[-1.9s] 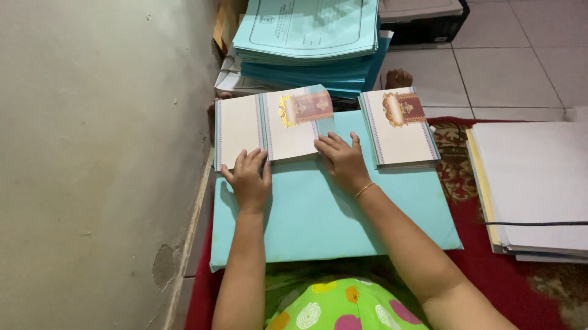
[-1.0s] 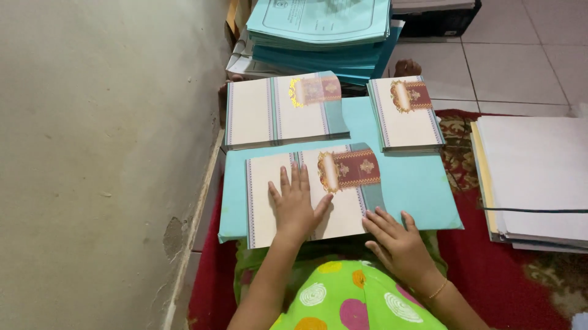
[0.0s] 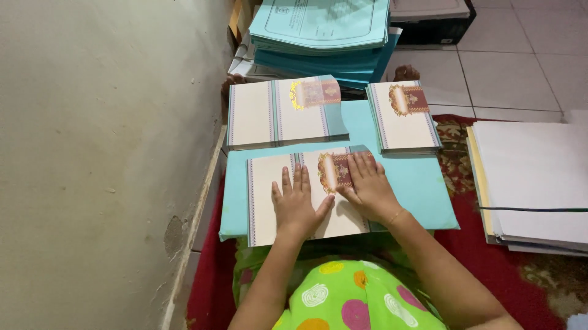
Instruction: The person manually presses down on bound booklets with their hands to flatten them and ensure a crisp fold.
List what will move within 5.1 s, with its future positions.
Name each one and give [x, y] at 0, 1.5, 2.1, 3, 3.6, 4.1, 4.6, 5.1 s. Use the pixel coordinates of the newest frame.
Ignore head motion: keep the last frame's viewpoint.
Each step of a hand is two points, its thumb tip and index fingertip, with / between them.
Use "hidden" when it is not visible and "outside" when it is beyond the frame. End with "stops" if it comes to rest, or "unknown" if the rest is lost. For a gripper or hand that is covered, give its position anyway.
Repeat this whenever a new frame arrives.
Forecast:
left hand: [333, 194]/[306, 169] [334, 195]/[308, 169] [320, 191]/[308, 160] [347, 242]/[344, 199] [346, 232]/[340, 191] [359, 245]/[342, 199] [351, 214]/[324, 180] [324, 183]/[295, 158]
right hand: [336, 187]/[348, 158] [330, 178]/[345, 153] [334, 178]/[344, 154] stops

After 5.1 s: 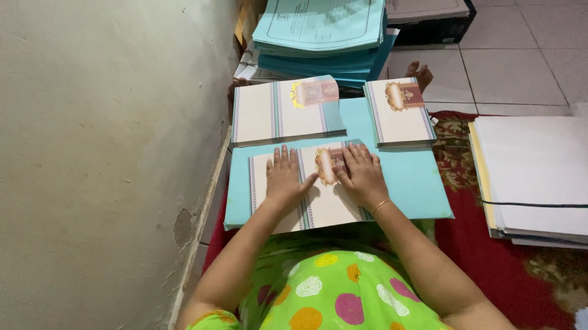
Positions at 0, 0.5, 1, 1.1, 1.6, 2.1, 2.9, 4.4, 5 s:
left hand: [319, 174]/[294, 152] [312, 164]/[285, 146] [337, 192]/[314, 165] [337, 193]/[314, 165] [337, 194]/[317, 166] [337, 194]/[317, 166] [335, 195]/[318, 167] [341, 218]/[330, 185] [354, 227]/[335, 190]
right hand: [332, 168]/[342, 149] [332, 168]/[342, 149] [333, 177]/[341, 154] [335, 194]/[343, 168] [325, 165]/[334, 144] [330, 196]/[344, 167] [326, 167]/[342, 144] [329, 167]/[343, 144] [333, 166]/[343, 146]

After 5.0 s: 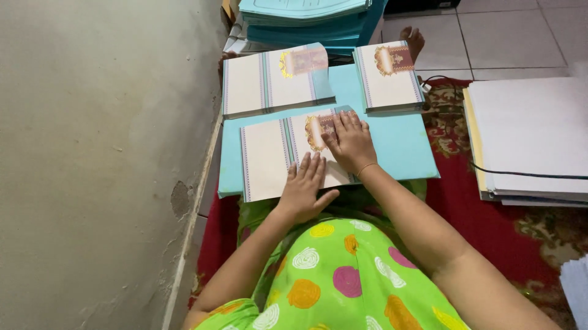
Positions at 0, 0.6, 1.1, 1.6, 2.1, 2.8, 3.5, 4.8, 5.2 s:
cream invitation card with maroon and gold emblem: [302, 153] [302, 153] [303, 154] [302, 153] [301, 152] [338, 134] [322, 147] [327, 149] [327, 149]
left hand: [342, 193]/[324, 160] [343, 180]/[321, 155] [326, 157]/[309, 137] [310, 136]/[290, 119] [288, 200]/[269, 151] [347, 161]/[325, 126] [307, 142]/[290, 118] [327, 155]/[318, 134] [328, 160]/[314, 137]
right hand: [322, 136]/[333, 117] [324, 133]/[333, 118] [325, 132]/[333, 118] [326, 138]/[334, 117] [324, 139]/[332, 118] [342, 124]/[339, 110] [323, 139]/[318, 122] stops

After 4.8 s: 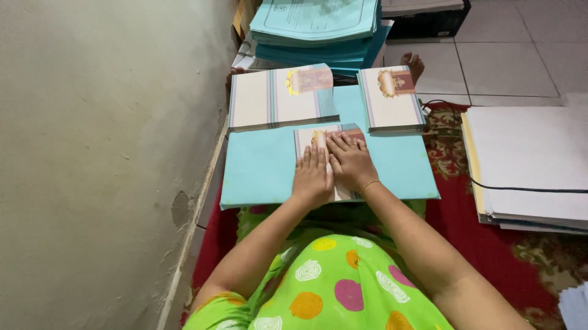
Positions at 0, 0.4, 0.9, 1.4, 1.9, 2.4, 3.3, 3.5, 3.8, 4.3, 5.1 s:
left hand: [332, 170]/[323, 149] [332, 175]/[319, 152] [326, 152]/[310, 134] [323, 146]/[308, 130] [329, 165]/[313, 147] [337, 196]/[323, 171] [320, 148]/[303, 132] [334, 185]/[316, 160] [322, 152]/[306, 136] [335, 186]/[320, 162] [335, 205]/[336, 176]
right hand: [330, 156]/[325, 139] [330, 156]/[325, 140] [331, 156]/[325, 140] [331, 157]/[325, 141] [330, 160]/[321, 144] [330, 160]/[322, 144] [330, 160]/[322, 144] [330, 160]/[322, 145] [330, 159]/[322, 144] [330, 160]/[322, 145] [383, 133]/[369, 125]

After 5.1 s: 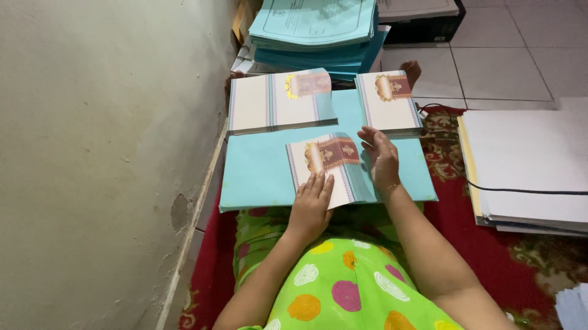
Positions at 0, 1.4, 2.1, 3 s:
left hand: [331, 206]/[333, 177] [346, 170]/[319, 137] [352, 189]/[317, 159] [332, 151]/[310, 130]
right hand: [379, 135]/[365, 126] [325, 166]/[317, 152] [326, 165]/[316, 150] [324, 170]/[321, 159]

